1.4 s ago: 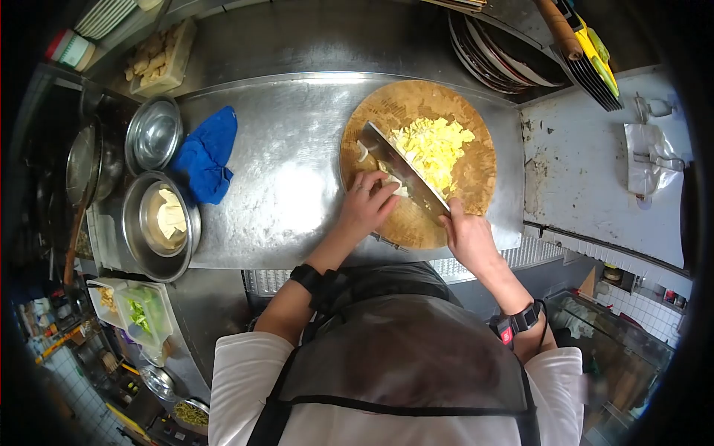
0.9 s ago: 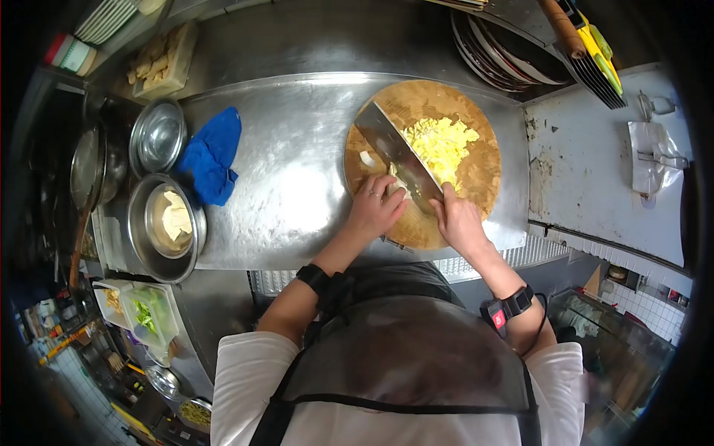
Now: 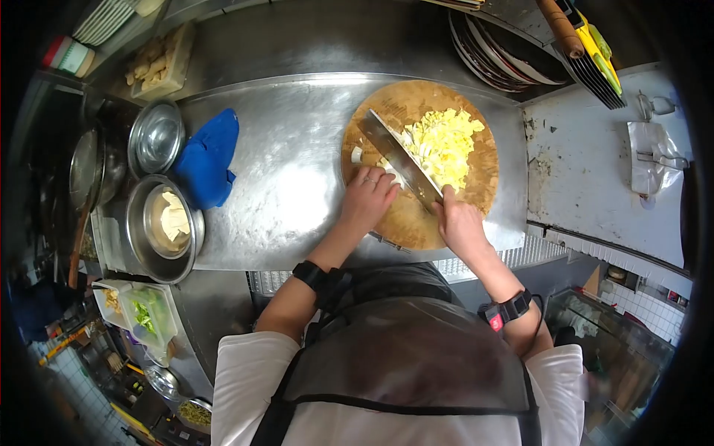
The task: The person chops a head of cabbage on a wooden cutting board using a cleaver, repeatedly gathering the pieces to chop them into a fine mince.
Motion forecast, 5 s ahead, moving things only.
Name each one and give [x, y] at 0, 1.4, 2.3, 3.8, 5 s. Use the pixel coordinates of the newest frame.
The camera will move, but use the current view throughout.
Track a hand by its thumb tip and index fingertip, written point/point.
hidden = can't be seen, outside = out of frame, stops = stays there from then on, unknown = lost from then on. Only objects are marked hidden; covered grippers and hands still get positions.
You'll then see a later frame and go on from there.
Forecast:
steel cleaver with wooden handle: [402, 161] [398, 152] [414, 150] [406, 160] [389, 155]
left hand: [394, 186]/[394, 177] [390, 207]/[395, 187] [387, 169]/[378, 165] [392, 179]/[391, 172] [382, 184]/[383, 180]
right hand: [440, 205]/[449, 199] [435, 198]/[445, 192] [440, 192]/[451, 185] [440, 207]/[448, 201] [424, 203]/[434, 195]

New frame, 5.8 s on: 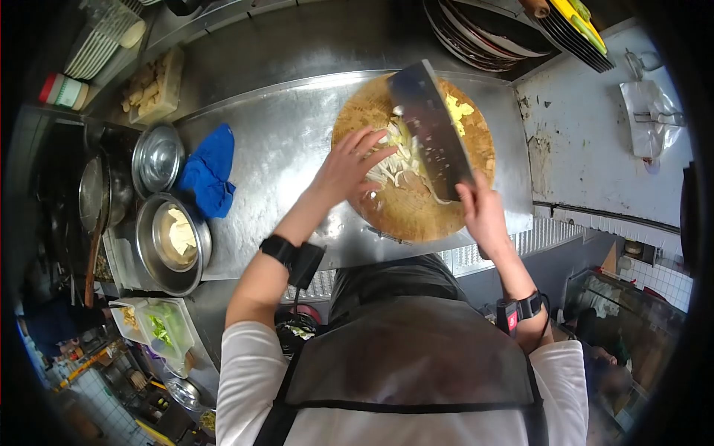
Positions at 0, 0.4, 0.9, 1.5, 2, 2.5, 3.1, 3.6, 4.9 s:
steel cleaver with wooden handle: [432, 130] [447, 142] [453, 141] [411, 153] [445, 130] [445, 140] [461, 137] [472, 143] [418, 144]
chopped yellow and white cabbage: [399, 154] [409, 151] [414, 148] [419, 142] [407, 147] [411, 146] [416, 150] [423, 149] [423, 140]
left hand: [377, 174]/[382, 149] [392, 180]/[394, 159] [425, 179]/[426, 165] [390, 174]/[373, 153] [436, 183]/[428, 162] [425, 182]/[424, 163] [423, 168]/[423, 146] [418, 159]/[417, 146] [404, 179]/[389, 138]
right hand: [457, 189]/[465, 178] [474, 198]/[484, 193] [483, 197]/[491, 192] [458, 199]/[465, 192] [484, 182]/[492, 177] [481, 192]/[489, 188] [492, 190]/[499, 186] [500, 197]/[508, 196] [456, 200]/[457, 184]

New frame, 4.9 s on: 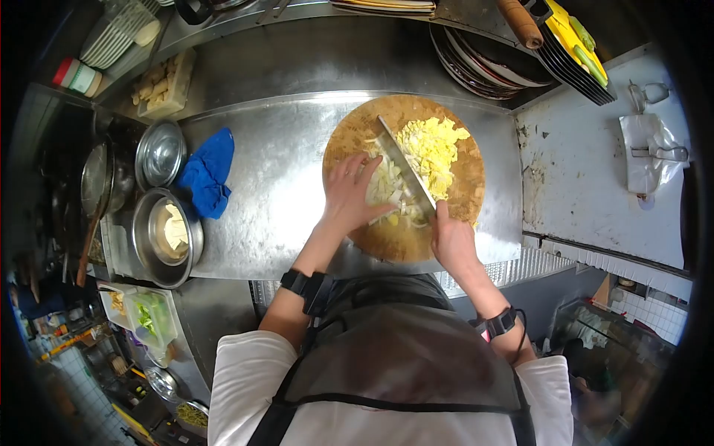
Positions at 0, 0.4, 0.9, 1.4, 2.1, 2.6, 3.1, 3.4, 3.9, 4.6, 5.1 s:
steel cleaver with wooden handle: [406, 168] [399, 166] [388, 165] [384, 170] [371, 167] [381, 179] [386, 172] [370, 181] [406, 156] [397, 156] [381, 155]
left hand: [389, 201]/[377, 161] [390, 209]/[365, 162] [389, 204]/[362, 164] [385, 203]/[351, 169] [388, 206]/[347, 169] [394, 212]/[355, 174] [391, 216]/[349, 179] [392, 216]/[346, 181] [401, 202]/[370, 155] [403, 193]/[364, 151] unknown
right hand: [438, 226]/[441, 210] [436, 219]/[441, 214] [422, 210]/[431, 205] [418, 214]/[426, 207] [406, 215]/[415, 207] [423, 225]/[430, 213] [422, 223]/[431, 214] [410, 228]/[418, 210] [438, 208]/[446, 202] [428, 206]/[434, 201] [415, 207]/[423, 200]

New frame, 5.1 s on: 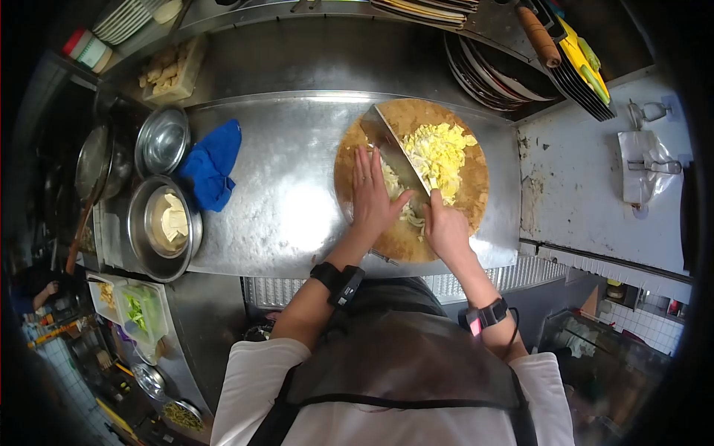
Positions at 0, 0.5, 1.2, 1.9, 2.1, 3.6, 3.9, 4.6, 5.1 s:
steel cleaver with wooden handle: [397, 155] [404, 150] [411, 150] [410, 152] [420, 150] [391, 160] [416, 151] [427, 154] [469, 146]
right hand: [428, 208]/[435, 201] [433, 205]/[438, 199] [440, 200]/[445, 193] [439, 198]/[445, 194] [447, 196]/[453, 192] [433, 215]/[430, 208] [445, 208]/[445, 204] [453, 212]/[451, 209] [489, 212]/[485, 216]

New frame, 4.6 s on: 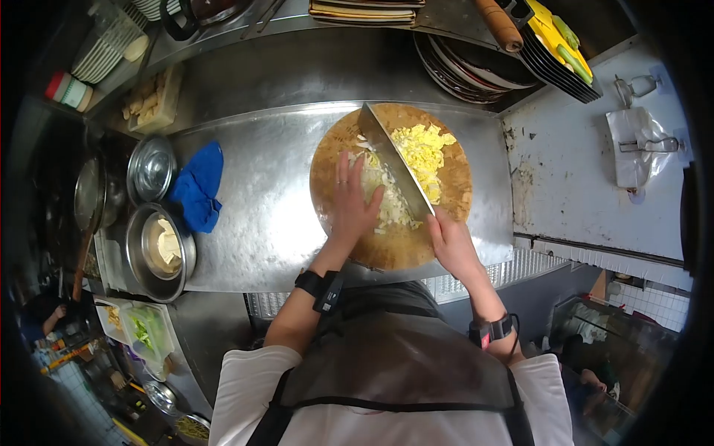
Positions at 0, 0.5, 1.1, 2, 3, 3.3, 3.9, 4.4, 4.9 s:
steel cleaver with wooden handle: [397, 161] [441, 147] [419, 161] [413, 175] [386, 155] [402, 153] [403, 145] [389, 167] [390, 158]
left hand: [382, 187]/[362, 156] [376, 178]/[372, 154] [389, 175]/[380, 144] [400, 105]/[393, 106] [330, 120]/[334, 143] [349, 103]/[356, 129] [354, 97]/[357, 109] [347, 131]/[341, 133] [343, 125]/[339, 128]
right hand: [428, 217]/[428, 214] [467, 214]/[464, 218] [458, 213]/[461, 212] [446, 216]/[448, 211] [432, 152]/[436, 146] [440, 154]/[444, 149] [443, 148]/[447, 142] [428, 167]/[436, 161] [427, 160]/[436, 153]

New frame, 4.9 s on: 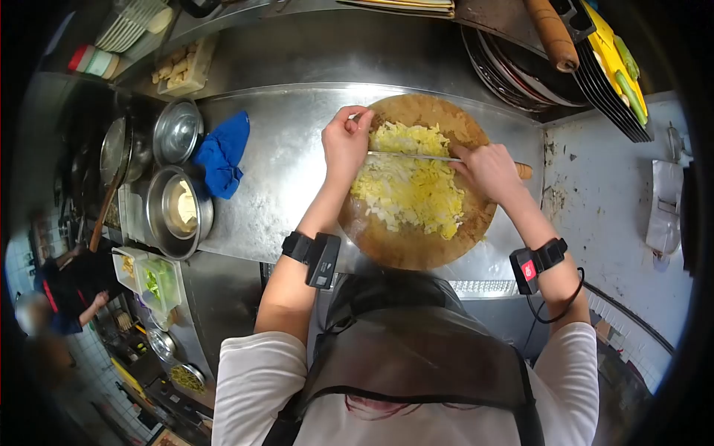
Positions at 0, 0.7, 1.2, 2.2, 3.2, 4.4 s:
steel cleaver with wooden handle: [414, 156] [418, 186] [416, 202] [421, 210] [417, 234] [403, 254]
left hand: [369, 114]/[364, 116] [374, 141]/[371, 134] [372, 158]/[371, 148] [381, 165]/[378, 151] [375, 190]/[377, 176] [304, 165]/[310, 157]
right hand: [453, 165]/[465, 159] [454, 197]/[470, 194] [453, 211]/[468, 205] [455, 223]/[472, 220] [453, 245]/[469, 240] [441, 266]/[456, 262]

